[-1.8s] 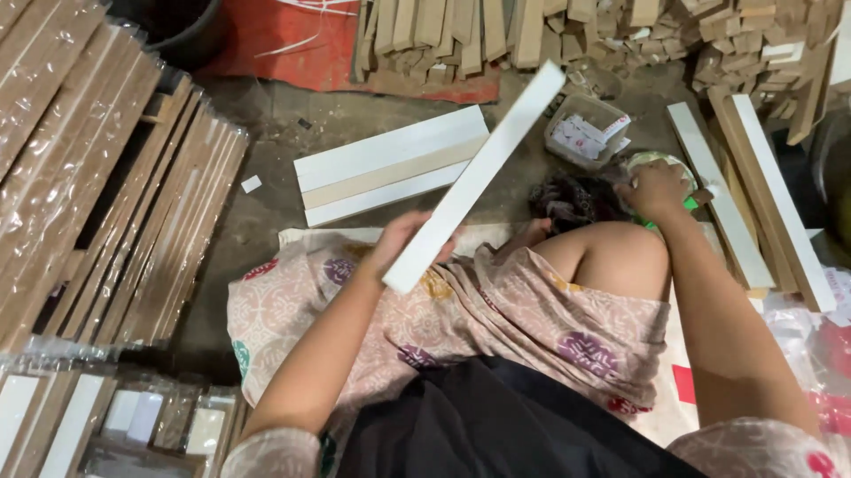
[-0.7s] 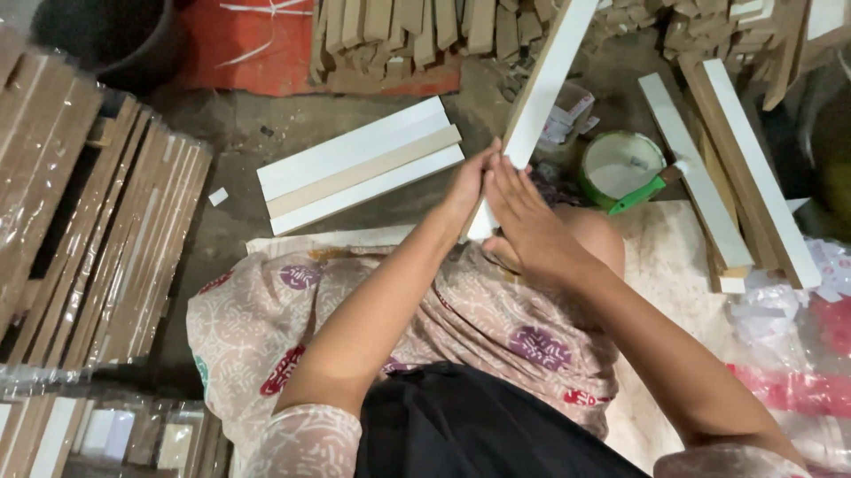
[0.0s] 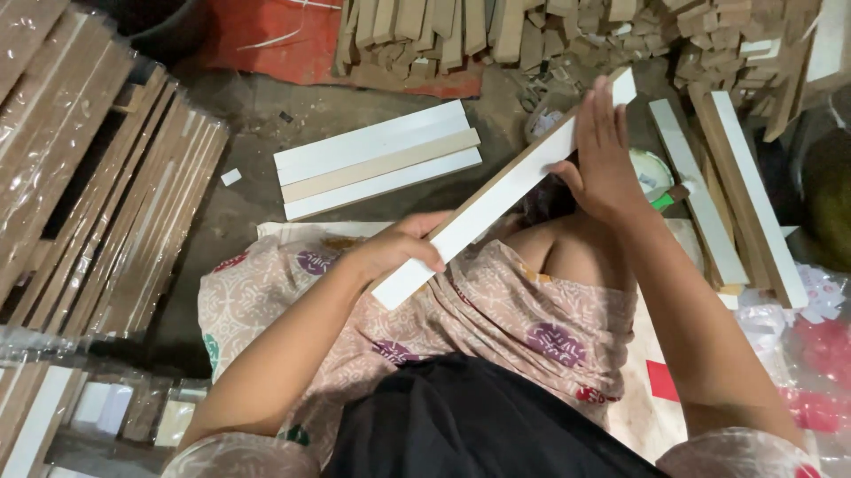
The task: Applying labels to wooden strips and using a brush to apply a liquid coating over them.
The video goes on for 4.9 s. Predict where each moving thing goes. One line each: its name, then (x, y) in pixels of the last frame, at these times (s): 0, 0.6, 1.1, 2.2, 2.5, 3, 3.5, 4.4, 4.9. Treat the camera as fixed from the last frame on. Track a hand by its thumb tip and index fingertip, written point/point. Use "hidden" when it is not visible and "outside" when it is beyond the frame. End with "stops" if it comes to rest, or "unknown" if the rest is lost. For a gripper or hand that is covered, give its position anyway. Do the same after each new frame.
white wooden strip: (505, 190) (439, 244) (405, 226) (394, 219) (388, 207) stops
bunch of paper labels: (558, 138) (558, 138) (558, 138) (558, 138) (558, 138) (558, 138) (558, 138) (578, 126) (601, 119)
left hand: (434, 267)/(469, 219) (361, 291)/(389, 260) (315, 252)/(299, 249) (278, 234)/(280, 241) (264, 225)/(244, 199) (305, 232)/(312, 218) (329, 222)/(338, 213) stops
right hand: (548, 160)/(587, 92) (517, 226)/(521, 173) (467, 222)/(471, 192) (482, 196)/(482, 169) (580, 122)/(581, 123) (570, 144)/(586, 140) (578, 121)/(588, 116) (597, 126)/(606, 113) (615, 119)/(616, 107)

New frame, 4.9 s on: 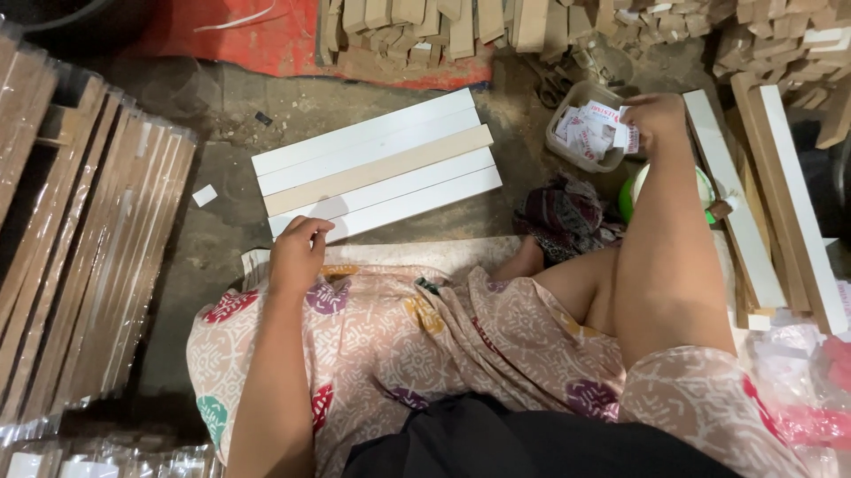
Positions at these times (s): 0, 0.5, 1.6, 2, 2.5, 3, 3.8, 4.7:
green-handled brush: (711, 214) (711, 214) (711, 214) (711, 214) (711, 214) (711, 214) (667, 209) (701, 194)
bunch of paper labels: (614, 127) (475, 170) (442, 266) (445, 267) (431, 278) (414, 268) (400, 264) (405, 271)
left hand: (322, 236)/(333, 230) (461, 227)/(435, 194) (427, 214)/(443, 212) (416, 218)/(451, 217) (414, 216)/(453, 219) (404, 223)/(419, 210) (402, 250)/(400, 230) (410, 258)/(408, 250)
right hand: (622, 120)/(623, 107) (496, 149)/(490, 126) (446, 229)/(432, 197) (449, 216)/(440, 188) (456, 288)/(419, 213) (427, 252)/(425, 215) (678, 240)/(665, 212) (713, 195)/(726, 192)

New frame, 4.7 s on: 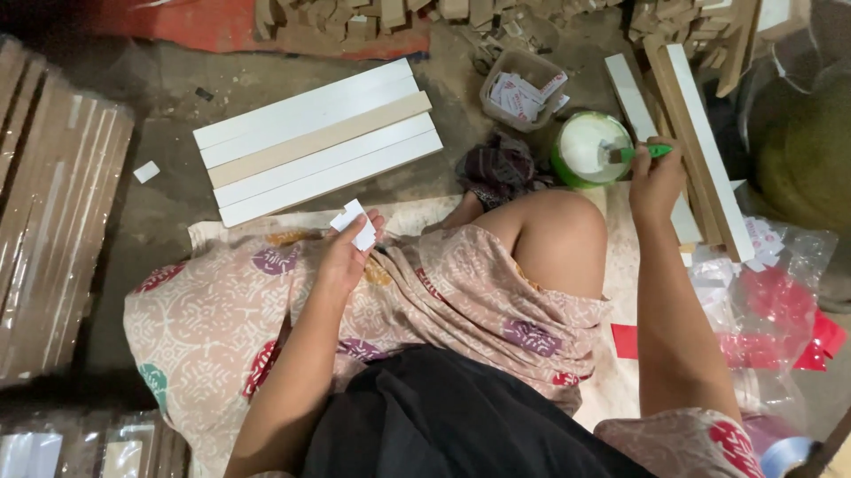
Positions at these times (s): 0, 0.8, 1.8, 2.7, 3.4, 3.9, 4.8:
green-handled brush: (638, 153) (609, 160) (322, 149) (328, 164) (295, 179) (237, 95) (200, 109)
bunch of paper labels: (355, 224) (368, 223) (306, 195) (306, 186) (317, 216) hidden hidden
printed paper label: hidden hidden hidden hidden (333, 191) (259, 114) (232, 128)
left hand: (363, 217)/(362, 212) (368, 221)/(373, 209) (289, 177)/(304, 178) (292, 168)/(301, 174) (314, 186)/(335, 186) (285, 172)/(281, 158) (246, 160)/(227, 135)
right hand: (642, 146)/(653, 143) (612, 168)/(615, 155) (380, 116)/(378, 110) (378, 128)/(379, 123) (325, 177)/(318, 174) (276, 90)/(296, 100) (248, 113)/(262, 115)

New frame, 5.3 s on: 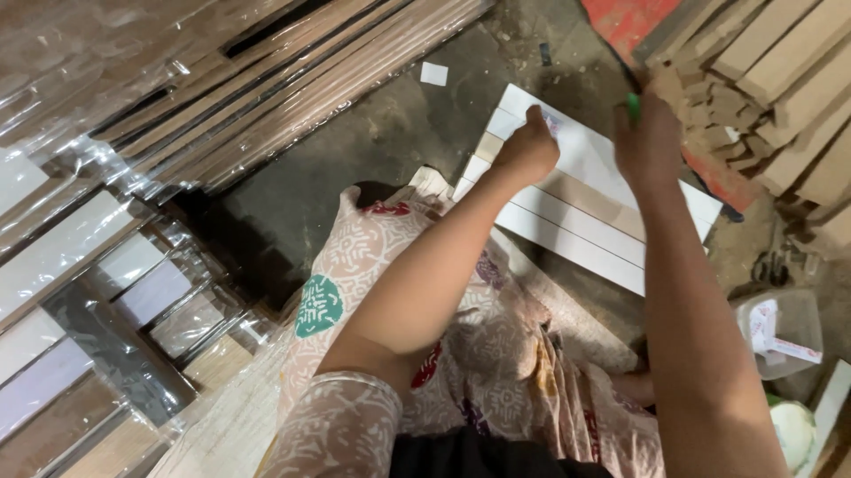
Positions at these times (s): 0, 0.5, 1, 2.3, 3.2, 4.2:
green-handled brush: (633, 106) (741, 241) (711, 229) (656, 184) (564, 142) (660, 194)
bunch of paper labels: hidden (601, 186) (595, 193) hidden hidden (556, 168)
printed paper label: hidden hidden hidden (603, 178) (532, 149) (530, 141)
left hand: (541, 137)/(530, 110) (611, 193)/(609, 183) (608, 199)/(607, 186) (512, 175)/(501, 174) (520, 177)/(515, 145) (566, 133)/(567, 141)
right hand: (622, 108)/(633, 116) (802, 267)/(793, 253) (769, 251)/(757, 241) (633, 183)/(633, 190) (553, 152)/(562, 162) (719, 209)/(701, 203)

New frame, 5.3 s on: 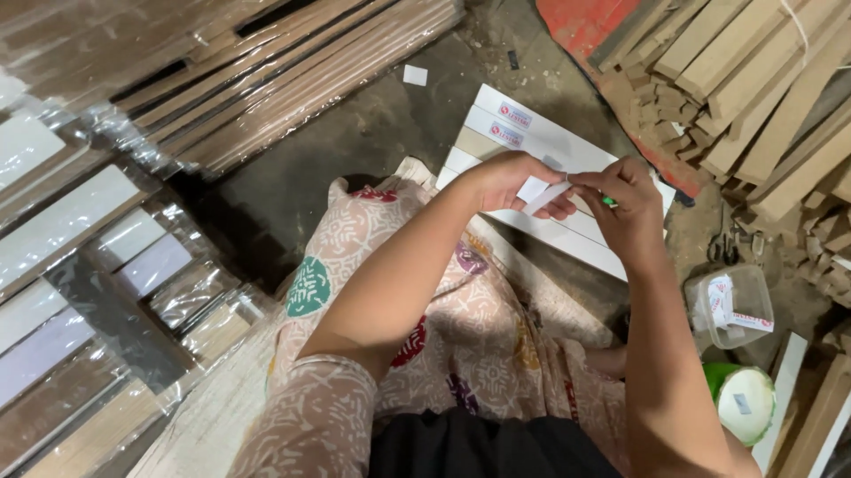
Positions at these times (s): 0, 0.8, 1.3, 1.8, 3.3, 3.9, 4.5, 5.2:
green-handled brush: (609, 202) (540, 152) (530, 157) (641, 197) (636, 241) (576, 249) (565, 221) (529, 173)
bunch of paper labels: (535, 191) hidden hidden (544, 160) (567, 153) (572, 160) hidden hidden
printed paper label: (549, 197) (503, 157) (501, 159) hidden (506, 152) stops
printed paper label: hidden hidden hidden hidden hidden (583, 171) (517, 176) (495, 179)
left hand: (564, 176)/(570, 195) (497, 192)/(494, 160) (486, 200)/(485, 158) (542, 167)/(553, 157) (581, 142)/(578, 146) (582, 150)/(597, 149) (497, 175)/(495, 175) (478, 213)/(482, 177)
right hand: (576, 185)/(573, 175) (529, 161)/(535, 169) (521, 165)/(530, 173) (658, 187)/(657, 173) (681, 203)/(657, 208) (589, 180)/(583, 193) (543, 177)/(544, 188) (520, 179)/(526, 189)

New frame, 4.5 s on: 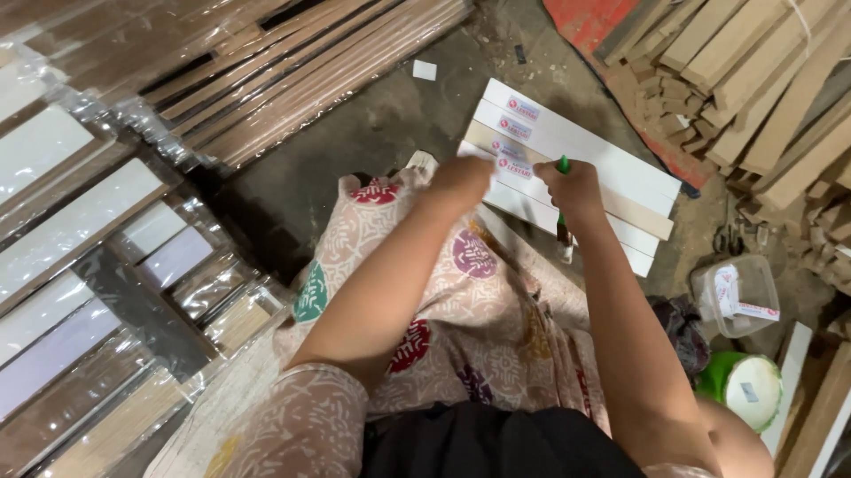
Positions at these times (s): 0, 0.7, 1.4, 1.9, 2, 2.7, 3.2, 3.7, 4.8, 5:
green-handled brush: (564, 212) (526, 165) (647, 164) (621, 167) (620, 167) (582, 227) (569, 220) (523, 178) (531, 219) (562, 216)
bunch of paper labels: hidden hidden (529, 146) (535, 146) (537, 148) (548, 132) (494, 107) (480, 143) (490, 126) (497, 133)
printed paper label: (515, 167) (493, 171) hidden hidden hidden hidden (496, 164) stops
printed paper label: hidden hidden hidden hidden hidden (557, 157) (524, 159) (486, 179) (490, 185) (490, 185)
left hand: (494, 167)/(493, 168) (476, 206)/(479, 169) (529, 154)/(538, 136) (537, 143)/(532, 134) (536, 139)/(533, 132) (557, 129)/(567, 122) (501, 112)/(499, 105) (470, 152)/(465, 155) (495, 109)/(501, 116) (505, 113)/(502, 116)
right hand: (541, 168)/(542, 179) (517, 171)/(524, 180) (657, 152)/(665, 133) (676, 179)/(652, 168) (673, 177)/(649, 168) (599, 163)/(574, 175) (547, 165)/(549, 177) (500, 182)/(508, 192) (515, 213)/(506, 184) (545, 210)/(545, 183)

